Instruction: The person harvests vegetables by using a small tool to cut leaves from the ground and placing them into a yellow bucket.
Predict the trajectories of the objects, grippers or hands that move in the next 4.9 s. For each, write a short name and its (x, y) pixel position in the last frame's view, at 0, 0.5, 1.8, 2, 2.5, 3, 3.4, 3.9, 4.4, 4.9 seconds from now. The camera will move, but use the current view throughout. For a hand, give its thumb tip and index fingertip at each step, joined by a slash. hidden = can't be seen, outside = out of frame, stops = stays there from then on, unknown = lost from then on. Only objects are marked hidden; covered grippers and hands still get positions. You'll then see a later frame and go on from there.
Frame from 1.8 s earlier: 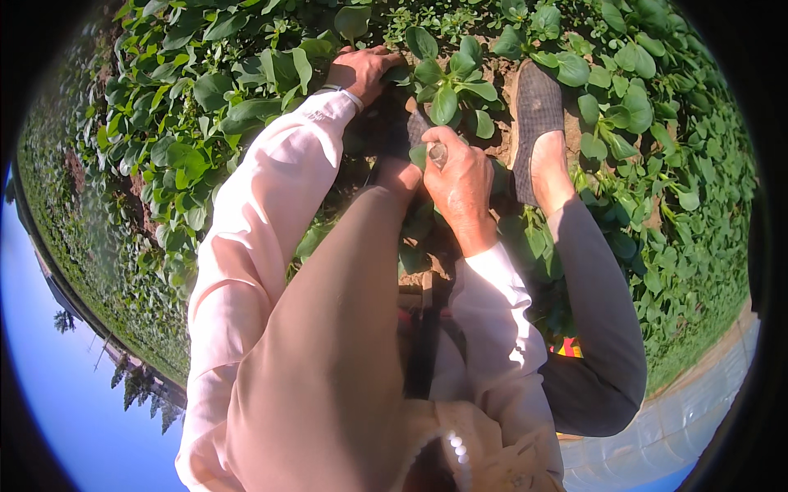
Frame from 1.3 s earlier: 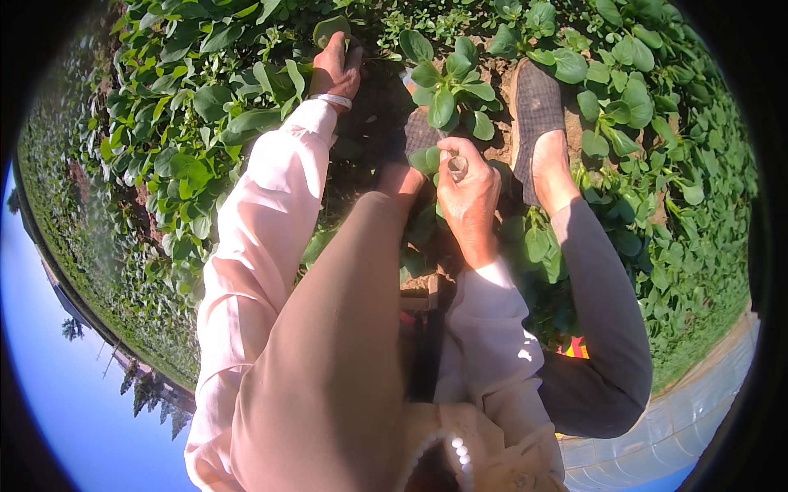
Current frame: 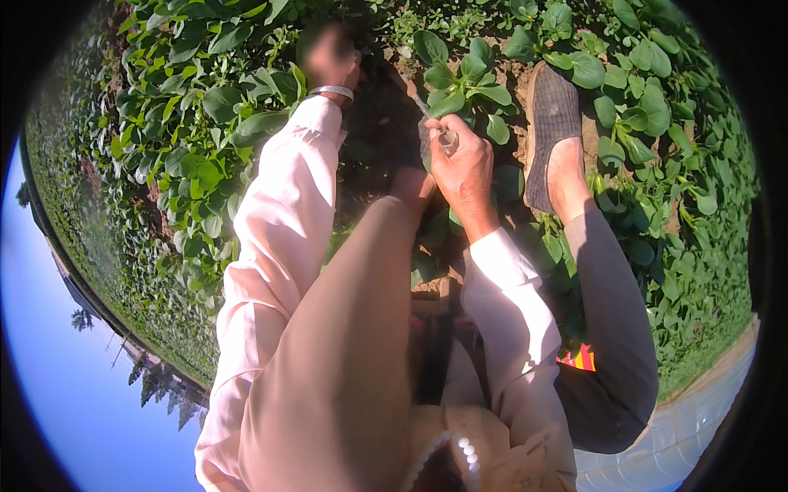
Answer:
small metal weeding tool: (426, 112) (428, 142) (401, 139) (390, 112) (405, 119) (387, 116) (390, 124) (371, 109) (392, 118) (381, 131)
bunch of leafy green weeds: hidden hidden (309, 71) (295, 47) (282, 72) (305, 48) (316, 40) (292, 49) (292, 51) (310, 54)
left hand: (355, 41)/(350, 31) (345, 58)/(348, 52) (312, 68)/(322, 64) (281, 63)/(289, 58) (263, 69)/(264, 63) (324, 65)/(310, 54) (333, 60)/(323, 51) (309, 59)/(307, 63) (294, 62)/(293, 63) (331, 82)/(317, 69)
right hand: (437, 134)/(436, 125) (428, 172)/(431, 160) (409, 173)/(406, 155) (399, 143)/(398, 127) (418, 153)/(416, 140) (400, 140)/(396, 132) (386, 128)/(392, 124) (369, 106)/(371, 103) (400, 130)/(398, 123) (399, 152)/(396, 142)

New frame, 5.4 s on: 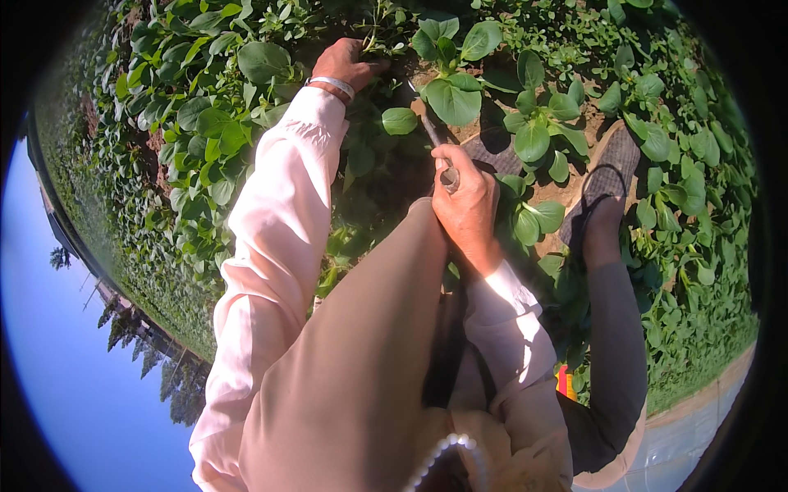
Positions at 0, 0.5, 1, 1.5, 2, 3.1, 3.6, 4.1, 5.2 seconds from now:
small metal weeding tool: (433, 135) (450, 104) (423, 62) (418, 58) (383, 23) (374, 59) (357, 42) (357, 95) (359, 87)
bunch of leafy green weeds: (376, 32) outside outside (290, 11) (289, 1) (254, 27) (318, 21) (255, 62) (279, 54)
left hand: (384, 63)/(371, 50) (302, 2)/outside (385, 19)/(364, 4) (308, 9)/(306, 7) (301, 1)/outside (277, 29)/(279, 24) (321, 44)/(303, 39) (263, 71)/(263, 62) (287, 72)/(284, 63)
right hand: (440, 166)/(439, 151) (454, 121)/(453, 118) (416, 70)/(416, 57) (431, 89)/(431, 73) (380, 38)/(378, 28) (404, 89)/(399, 69) (353, 52)/(354, 40) (384, 117)/(374, 108) (386, 120)/(375, 102)

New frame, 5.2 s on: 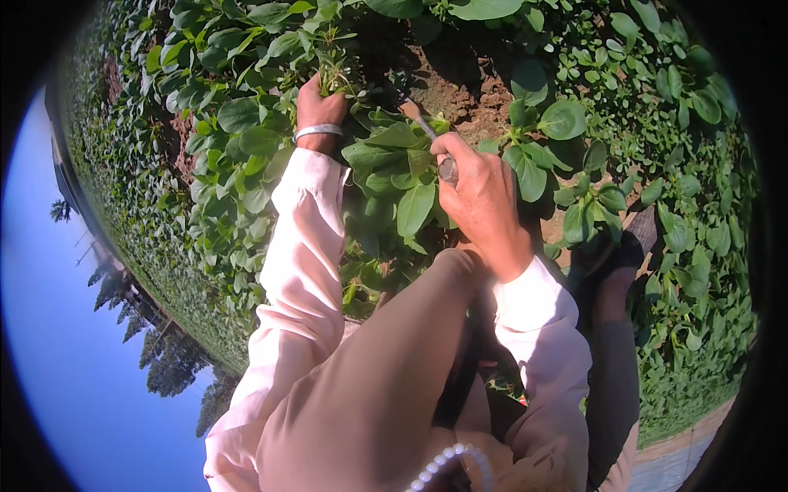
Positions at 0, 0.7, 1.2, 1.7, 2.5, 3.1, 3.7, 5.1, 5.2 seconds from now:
small metal weeding tool: (428, 132) (405, 110) (395, 102) (371, 95) (353, 98) (386, 104) (397, 135) (442, 148) (440, 152)
bunch of leafy green weeds: (335, 64) (312, 59) (310, 62) (291, 72) (305, 50) (284, 91) (283, 91) (254, 148) (248, 149)
left hand: (341, 86)/(338, 74) (323, 73)/(319, 68) (308, 81)/(304, 68) (294, 76)/(292, 73) (318, 61)/(316, 63) (317, 99)/(308, 83) (314, 94)/(298, 76) (239, 172)/(247, 146) (234, 172)/(243, 147)
right hand: (449, 172)/(443, 153) (418, 139)/(414, 121) (405, 130)/(403, 113) (385, 120)/(383, 108) (363, 104)/(359, 100) (403, 139)/(400, 123) (424, 163)/(415, 146) (464, 185)/(454, 162) (459, 186)/(451, 164)

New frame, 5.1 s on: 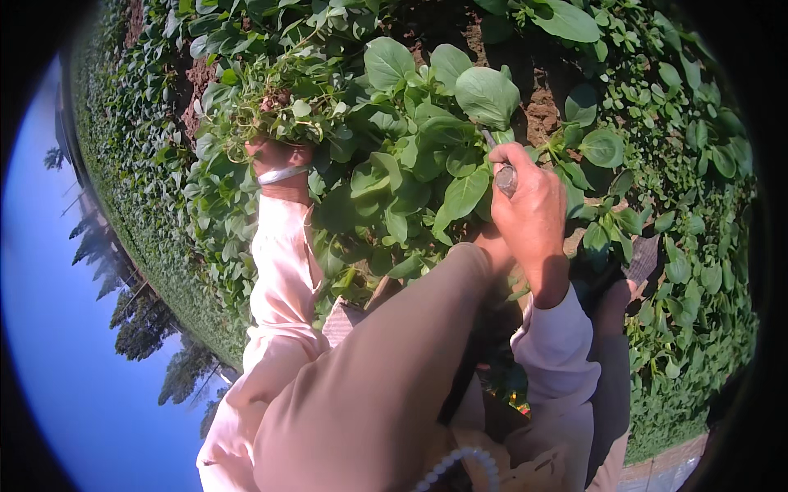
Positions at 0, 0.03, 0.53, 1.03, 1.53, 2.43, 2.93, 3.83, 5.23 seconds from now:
small metal weeding tool: (490, 141) (488, 145) (617, 231) (593, 450) (609, 405) (624, 307) (505, 204) (525, 207) (495, 220)
bunch of leafy green weeds: (281, 105) (274, 104) outside hidden outside hidden hidden hidden hidden
left hand: (265, 124)/(279, 99) (259, 123)/(274, 98) (306, 3)/outside outside outside (412, 189)/(420, 176) (417, 99)/(424, 93) (482, 211)/(493, 198) (439, 108)/(440, 95)
right hand: (503, 182)/(500, 158) (500, 182)/(497, 159) (591, 271)/(600, 262) (562, 442)/(571, 442) (554, 446)/(558, 450) (605, 349)/(619, 340) (511, 243)/(516, 230) (521, 228)/(526, 222) (498, 245)/(502, 231)

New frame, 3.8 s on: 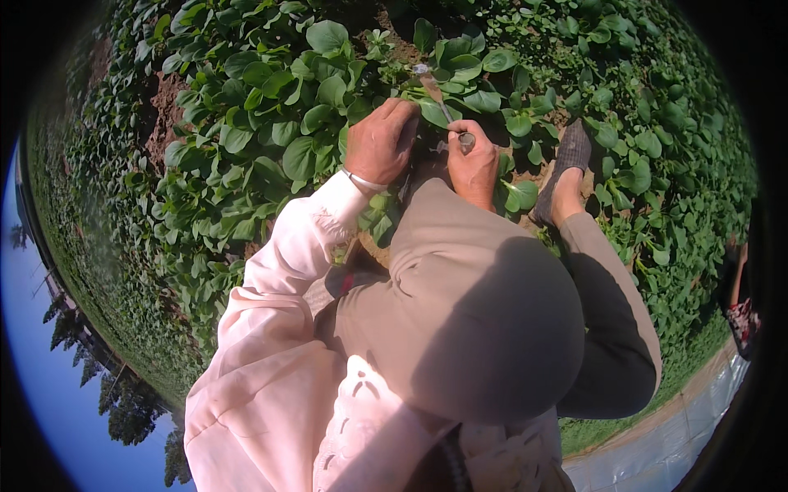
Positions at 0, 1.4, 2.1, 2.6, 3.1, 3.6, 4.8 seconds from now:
small metal weeding tool: (448, 117) (428, 134) (430, 129) (424, 136) (421, 122) (398, 114) (468, 158)
left hand: (413, 123)/(418, 109) (365, 79)/(364, 71) (365, 93)/(365, 88) (394, 80)/(387, 72) (359, 82)/(359, 73) (356, 88)/(356, 79) (348, 73)/(353, 72)
right hand: (451, 135)/(453, 129) (437, 155)/(437, 142) (439, 155)/(443, 141) (430, 140)/(425, 132) (422, 126)/(418, 116) (406, 121)/(403, 112) (475, 167)/(476, 160)

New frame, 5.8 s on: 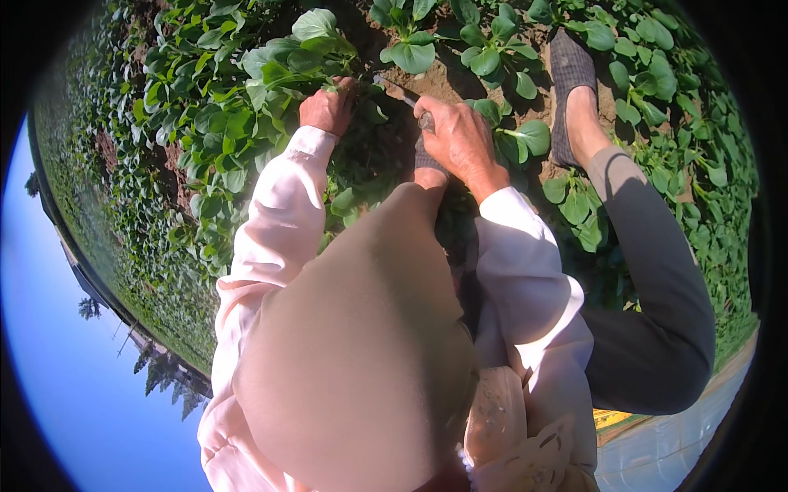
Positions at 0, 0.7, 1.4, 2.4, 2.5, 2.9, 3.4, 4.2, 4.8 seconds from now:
small metal weeding tool: (410, 102) (400, 95) (425, 115) (428, 140) (430, 146) (416, 155) (424, 140) (390, 129) (391, 140)
small bunch of thin weed sprigs: (341, 84) (346, 64) (341, 74) (389, 149) (388, 149) (365, 134) (348, 152) hidden hidden
left hand: (350, 97)/(354, 79) (359, 78)/(358, 69) (348, 84)/(347, 73) (386, 162)/(388, 147) (381, 160)/(382, 152) (370, 136)/(363, 125) (352, 144)/(356, 141) (327, 142)/(323, 130) (349, 128)/(340, 111)
right hand: (430, 127)/(423, 111) (421, 120)/(413, 105) (442, 136)/(436, 122) (440, 161)/(439, 147) (435, 166)/(436, 149) (418, 174)/(423, 158) (438, 160)/(432, 152) (411, 140)/(403, 133) (400, 141)/(390, 130)

